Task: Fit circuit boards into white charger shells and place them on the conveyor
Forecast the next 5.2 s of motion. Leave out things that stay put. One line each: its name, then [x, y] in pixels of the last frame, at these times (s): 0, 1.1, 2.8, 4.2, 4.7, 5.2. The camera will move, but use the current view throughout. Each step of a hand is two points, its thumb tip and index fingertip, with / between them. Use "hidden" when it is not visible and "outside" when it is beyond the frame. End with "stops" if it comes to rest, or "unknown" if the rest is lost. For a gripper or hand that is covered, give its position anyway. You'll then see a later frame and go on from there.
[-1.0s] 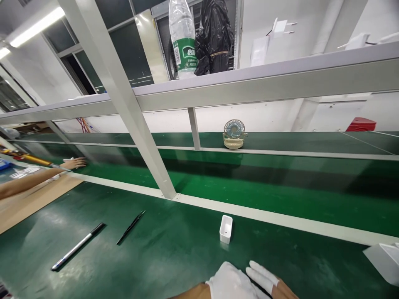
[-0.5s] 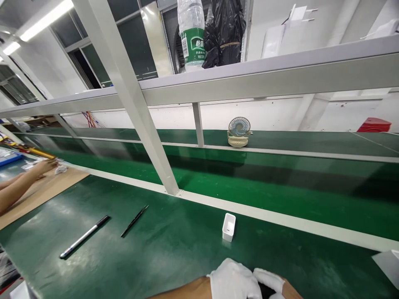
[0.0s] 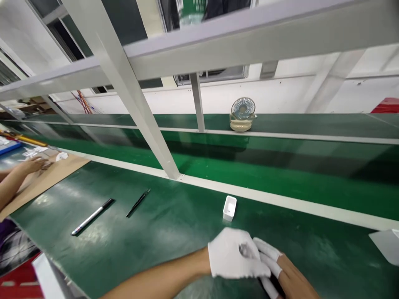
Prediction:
white charger shell: [229, 208] [229, 208] [229, 208] [228, 205] [227, 208] [236, 221]
circuit board with white plug cap: hidden hidden [294, 221] [262, 171] [261, 220] [278, 258]
left hand: [273, 275]/[261, 275] [266, 265]/[271, 261] [271, 283]/[269, 268] [231, 222]/[223, 187] [232, 222]/[231, 199] [240, 239]/[238, 212]
right hand: [266, 276]/[253, 250] [271, 292]/[256, 262] outside [268, 179]/[273, 168] [262, 217]/[254, 199] [284, 276]/[274, 237]

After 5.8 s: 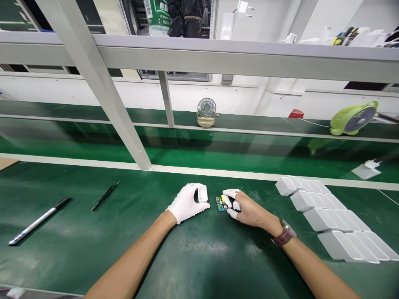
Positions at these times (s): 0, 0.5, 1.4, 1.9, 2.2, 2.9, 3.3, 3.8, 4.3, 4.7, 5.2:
white charger shell: [203, 194] [207, 200] [210, 203] [210, 205] [211, 205] [212, 204] [215, 206] [213, 206] [211, 206] [206, 206] [207, 206]
circuit board with white plug cap: [226, 203] [228, 200] [224, 203] [222, 203] [222, 204] [225, 204] [212, 193] [208, 195] [204, 193] [200, 197] [203, 196]
left hand: [207, 205]/[205, 189] [210, 210]/[209, 189] [214, 209]/[215, 193] [216, 210]/[216, 197] [216, 210]/[216, 196] [217, 212]/[219, 196] [215, 209]/[218, 200] [214, 203]/[214, 202] [199, 191]/[206, 184] [203, 193]/[205, 185] [204, 190]/[207, 196]
right hand: [232, 209]/[223, 193] [231, 207]/[229, 190] [231, 214]/[226, 197] [231, 215]/[225, 197] [231, 215]/[225, 197] [227, 216]/[224, 197] [228, 213]/[223, 198] [224, 216]/[216, 203] [221, 210]/[212, 202] [214, 214]/[205, 205] [212, 213]/[204, 200]

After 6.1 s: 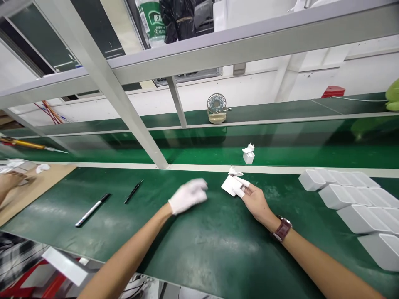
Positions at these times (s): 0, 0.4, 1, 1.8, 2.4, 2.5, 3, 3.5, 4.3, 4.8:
white charger shell: [231, 186] [230, 191] [227, 202] [229, 203] [228, 202] [228, 202] [228, 203] [236, 206] [232, 209] [221, 197]
circuit board with white plug cap: [235, 174] [232, 179] [230, 193] [226, 195] [221, 202] [220, 204] [219, 199] [229, 203] [223, 206] [216, 191]
left hand: [205, 193]/[206, 185] [229, 210]/[227, 184] [232, 210]/[227, 186] [230, 207]/[227, 200] [223, 205]/[220, 198] [222, 204]/[220, 196] [222, 203]/[216, 184] [227, 203]/[221, 190] [224, 212]/[224, 196] [221, 194]/[216, 190]
right hand: [234, 189]/[233, 176] [236, 189]/[230, 182] [231, 191]/[221, 193] [231, 208]/[222, 198] [230, 208]/[227, 194] [230, 207]/[227, 193] [233, 207]/[225, 196] [233, 211]/[225, 202] [233, 211]/[224, 203] [233, 204]/[228, 190]

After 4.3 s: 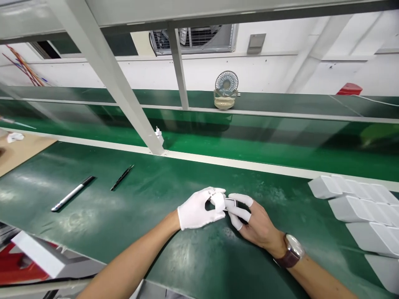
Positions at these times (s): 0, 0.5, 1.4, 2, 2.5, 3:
white charger shell: [228, 205] [218, 191] [191, 141] stops
circuit board with white plug cap: [219, 201] [213, 183] [187, 134] stops
left hand: [225, 215]/[226, 196] [223, 193]/[217, 188] [209, 164]/[210, 161] [215, 170]/[217, 171] [218, 173]/[219, 176] [220, 171]/[217, 174]
right hand: [235, 214]/[227, 206] [236, 207]/[233, 191] [229, 219]/[222, 206] [176, 273]/[162, 266] outside/[108, 270] [211, 197]/[207, 185]

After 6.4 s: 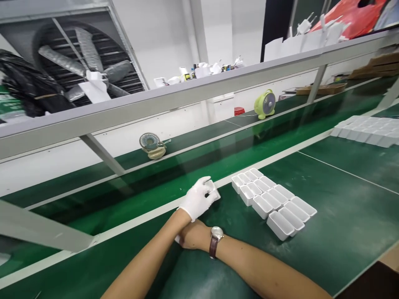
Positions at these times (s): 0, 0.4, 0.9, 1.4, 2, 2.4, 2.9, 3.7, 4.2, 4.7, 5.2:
white charger shell: [211, 190] [150, 234] [158, 243] [157, 246] [158, 248] [156, 249] [155, 248] [139, 247] stops
left hand: [212, 194]/[211, 199] [151, 237]/[151, 237] [151, 260]/[145, 233] [149, 256]/[146, 236] [156, 257]/[148, 236] [155, 253]/[152, 236] [154, 257]/[150, 233] [135, 248]/[136, 231] [132, 251]/[130, 234] [135, 260]/[130, 243] [164, 278]/[166, 290]
right hand: [176, 236]/[173, 232] [174, 239]/[170, 238] [179, 250]/[172, 243] [181, 256]/[169, 245] [180, 254]/[169, 247] [178, 253]/[169, 248] stops

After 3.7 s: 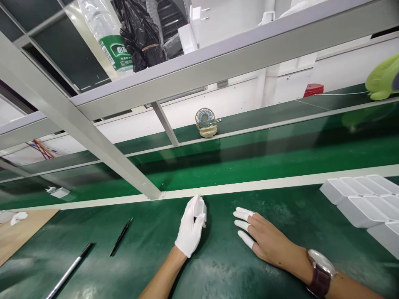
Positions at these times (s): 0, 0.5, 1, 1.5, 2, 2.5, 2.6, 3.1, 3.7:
left hand: [203, 211]/[200, 195] [198, 212]/[194, 196] [203, 221]/[201, 205] [232, 250]/[234, 261] [227, 247]/[235, 247] [233, 253]/[223, 266] [234, 254]/[222, 267] [236, 256]/[224, 267] [234, 252]/[223, 261]
right hand: [243, 232]/[233, 224] [243, 233]/[234, 223] [243, 232]/[233, 222] [244, 231]/[234, 223] [245, 231]/[233, 222] [244, 233]/[234, 224] [245, 234]/[234, 225] [216, 198]/[211, 196] [233, 226]/[222, 218]

